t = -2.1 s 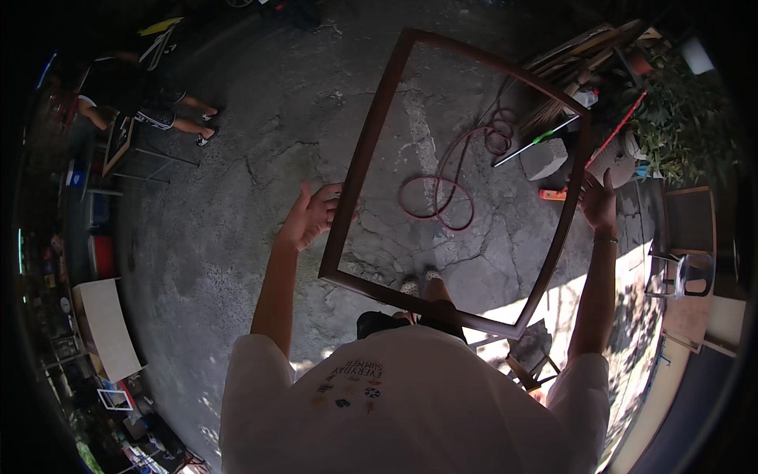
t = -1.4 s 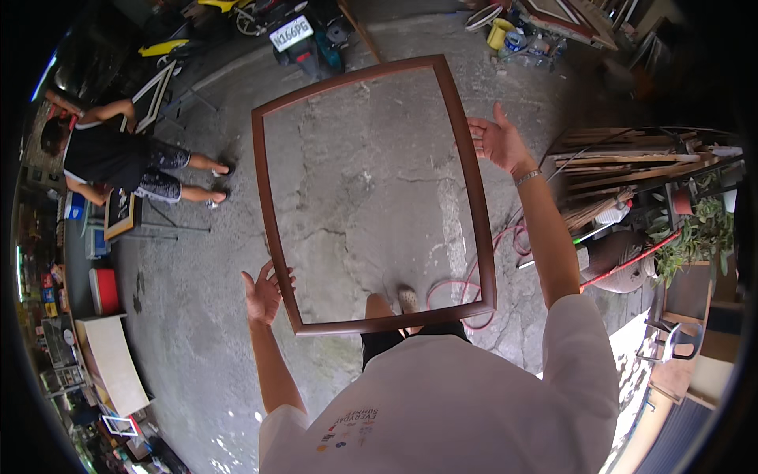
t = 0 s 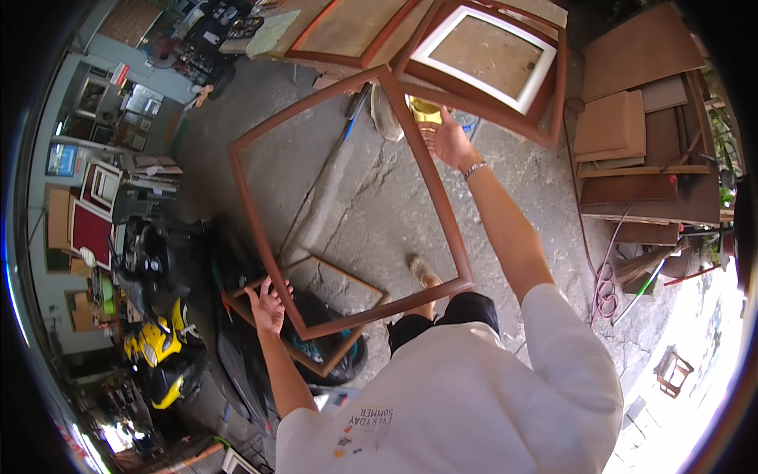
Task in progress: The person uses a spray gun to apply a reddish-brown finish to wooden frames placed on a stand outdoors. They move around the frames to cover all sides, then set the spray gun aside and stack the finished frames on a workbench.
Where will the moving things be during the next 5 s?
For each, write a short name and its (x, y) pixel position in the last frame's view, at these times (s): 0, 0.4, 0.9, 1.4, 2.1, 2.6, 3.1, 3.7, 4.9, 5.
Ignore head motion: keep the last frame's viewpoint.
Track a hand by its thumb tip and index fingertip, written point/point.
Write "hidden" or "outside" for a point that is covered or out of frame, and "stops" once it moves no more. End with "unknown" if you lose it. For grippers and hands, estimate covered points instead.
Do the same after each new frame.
large brown wooden frame: (346, 204) (323, 128) (311, 83) (315, 66) (322, 65) (305, 55) (307, 37) (338, 23) (269, 5) (265, 3)
left hand: (244, 284)/(274, 271) (214, 196)/(243, 193) (205, 140)/(232, 143) (219, 92)/(239, 100) (227, 75)/(245, 85) (223, 75)/(243, 83) (235, 65)/(256, 69) (270, 49)/(288, 57) (230, 5)/(240, 13) (226, 5)/(236, 13)
right hand: (445, 106)/(416, 128) (420, 62)/(389, 82) (403, 36)/(378, 55) (397, 57)/(380, 67) (384, 76)/(384, 75) (382, 52)/(380, 52) (394, 4)/(387, 10) outside outside outside

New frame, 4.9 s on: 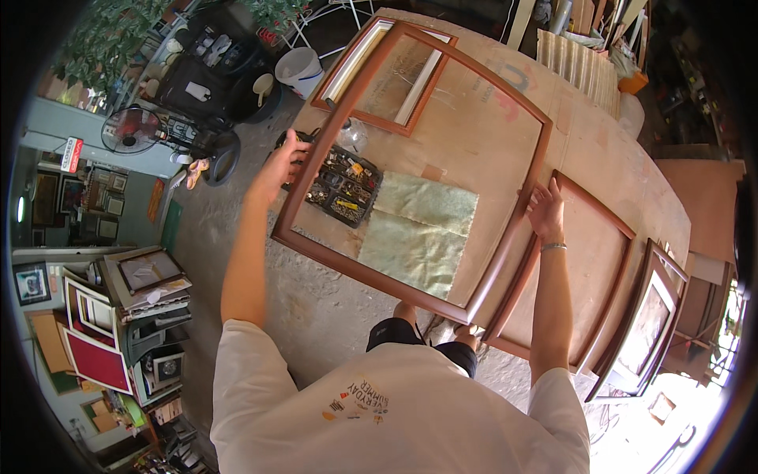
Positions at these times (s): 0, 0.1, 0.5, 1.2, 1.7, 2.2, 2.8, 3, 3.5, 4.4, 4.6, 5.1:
large brown wooden frame: (416, 172) (399, 158) (381, 158) (403, 173) stops
left hand: (290, 132)/(313, 150) (272, 123)/(296, 140) (264, 141)/(286, 155) (274, 159)/(289, 167) (439, 238)/(435, 231) (575, 397)/(576, 390) (597, 359)/(594, 353) (593, 359)/(590, 352) (551, 370)/(546, 365) (495, 284)/(487, 264) (486, 281)/(478, 260) (489, 259)/(481, 262)
right hand: (554, 178)/(533, 180) (539, 168)/(518, 169) (505, 145)/(487, 152) (508, 202)/(501, 203) (569, 366)/(561, 359) (588, 443)/(586, 437) (622, 410)/(617, 406) (641, 381)/(636, 377) (653, 362)/(651, 354) (577, 337)/(599, 322) (582, 334)/(597, 319) (601, 327)/(592, 330)

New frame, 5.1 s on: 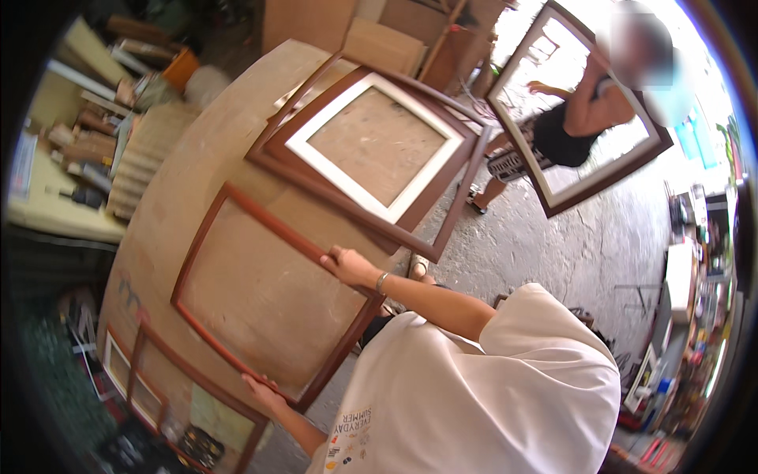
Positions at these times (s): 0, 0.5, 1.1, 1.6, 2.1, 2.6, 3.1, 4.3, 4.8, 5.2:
glossy reddish-brown wooden frame: (276, 296) (255, 248) (604, 144) (655, 259) (643, 214) (618, 211) (630, 168) (630, 79) (599, 62) (582, 56)
left hand: (241, 375)/(251, 371) (223, 371)/(238, 357) (502, 181)/(502, 185) (643, 202)/(630, 206) (588, 206)/(580, 206) (506, 193)/(497, 200) (565, 172)/(558, 178) (604, 74)/(604, 80) (584, 54)/(582, 57) (565, 48)/(561, 48)
right hand: (324, 256)/(334, 259) (404, 218)/(385, 235) (623, 260)/(606, 255) (638, 345)/(631, 329) (650, 248)/(638, 250) (623, 219)/(619, 229) (634, 172)/(632, 181) (651, 92)/(645, 92) (610, 81)/(610, 83) (591, 73)/(593, 76)

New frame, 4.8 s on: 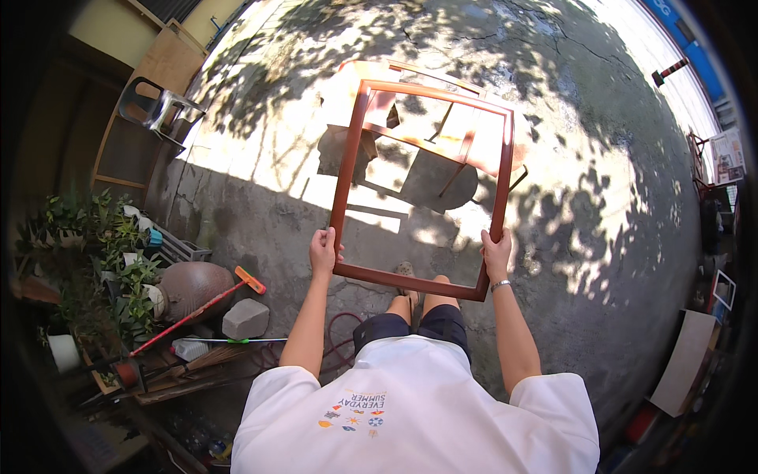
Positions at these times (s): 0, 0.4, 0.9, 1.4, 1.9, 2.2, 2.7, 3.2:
glossy reddish-brown wooden frame: (423, 187) (421, 114) (415, 105) (412, 110) stops
left hand: (331, 228)/(333, 237) (344, 150)/(339, 153) (345, 151)/(344, 156) (386, 279)/(390, 284) (364, 384)/(372, 379) (382, 407)/(390, 398) (345, 451)/(350, 444) (316, 464)/(321, 462)
right hand: (483, 230)/(490, 231) (461, 155)/(468, 160) (458, 142)/(473, 140) (440, 176)/(441, 176) (364, 255)/(370, 250) (310, 322)/(315, 317) (282, 399)/(284, 391) (246, 415)/(248, 408)

